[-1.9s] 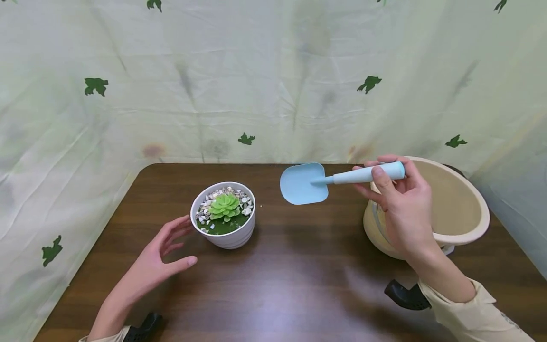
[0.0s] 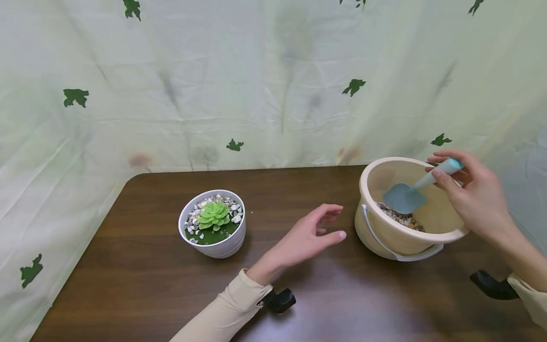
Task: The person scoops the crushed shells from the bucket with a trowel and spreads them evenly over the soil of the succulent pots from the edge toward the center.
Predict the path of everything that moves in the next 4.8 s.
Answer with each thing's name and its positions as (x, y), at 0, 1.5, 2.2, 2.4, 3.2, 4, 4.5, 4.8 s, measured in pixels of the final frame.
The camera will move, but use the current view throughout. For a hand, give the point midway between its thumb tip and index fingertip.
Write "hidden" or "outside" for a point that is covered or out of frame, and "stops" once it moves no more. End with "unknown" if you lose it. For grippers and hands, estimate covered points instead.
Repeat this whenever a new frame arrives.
light blue trowel: (417, 187) (401, 199) (404, 197) (406, 196) (430, 192) (435, 189) (429, 186) (417, 186)
left hand: (337, 220) (372, 194) (372, 194) (372, 195) (371, 194) (370, 194) (355, 203) (346, 219)
right hand: (426, 163) (396, 171) (414, 171) (421, 171) (469, 173) (481, 168) (476, 168) (463, 171)

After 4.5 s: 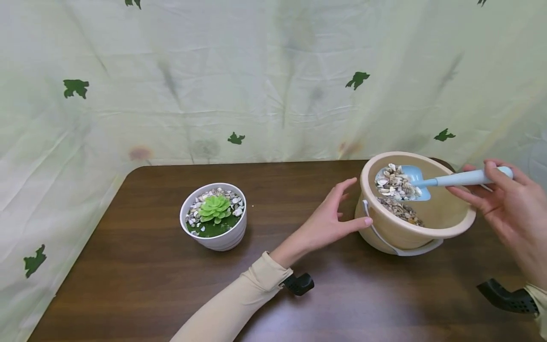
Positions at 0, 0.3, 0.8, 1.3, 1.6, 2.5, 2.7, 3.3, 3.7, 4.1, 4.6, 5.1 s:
light blue trowel: (432, 182) (420, 182) (395, 181) (365, 186) (352, 189) (315, 201) (305, 206) (284, 203) (277, 200) (277, 198) stops
left hand: (357, 198) (347, 215) (322, 238) (276, 264) (247, 273) (171, 242) (172, 225) (193, 208) (197, 209) (197, 209) (194, 214) (196, 214)
right hand: (480, 165) (467, 167) (441, 167) (409, 169) (397, 175) (351, 180) (340, 183) (315, 182) (305, 182) (305, 181) stops

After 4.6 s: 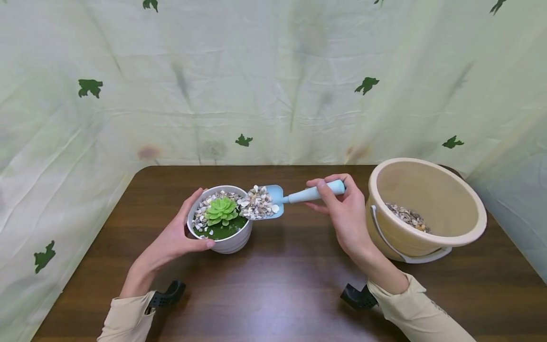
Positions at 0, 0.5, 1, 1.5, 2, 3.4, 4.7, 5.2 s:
right hand: (313, 183) (310, 182) (310, 182) (309, 182) (308, 183) (305, 181) (302, 178) (311, 181)

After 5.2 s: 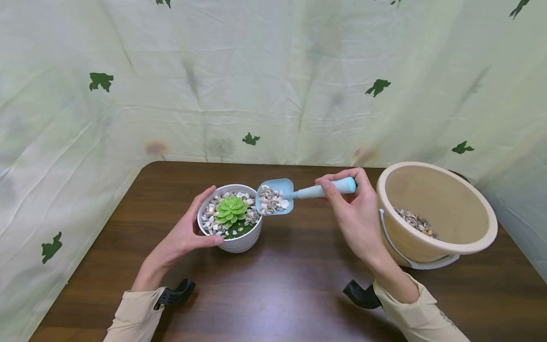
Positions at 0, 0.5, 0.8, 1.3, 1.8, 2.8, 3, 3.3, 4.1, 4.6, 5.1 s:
right hand: (319, 181) (321, 183) (320, 183) (316, 183) (314, 182) (313, 181) (312, 182) (313, 182) (313, 183) (311, 182) (307, 182)

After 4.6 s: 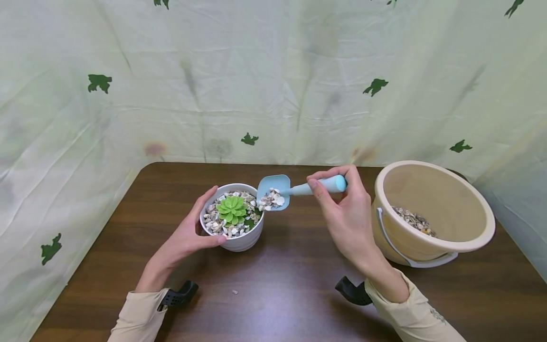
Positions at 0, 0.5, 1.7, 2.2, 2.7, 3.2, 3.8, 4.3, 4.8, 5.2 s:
right hand: (309, 181) (305, 181) (304, 183) (305, 184) (302, 184) (302, 187) (298, 193) (295, 202) (300, 205) (326, 180)

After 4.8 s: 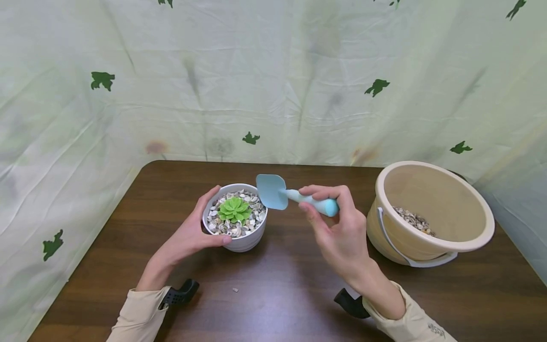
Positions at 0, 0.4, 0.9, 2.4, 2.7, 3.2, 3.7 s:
light blue trowel: (291, 195) (298, 186) (319, 185) (438, 192) (422, 205) (417, 207) hidden
right hand: (301, 203) (327, 179) (355, 169) (453, 148) (422, 167) (413, 171) unknown

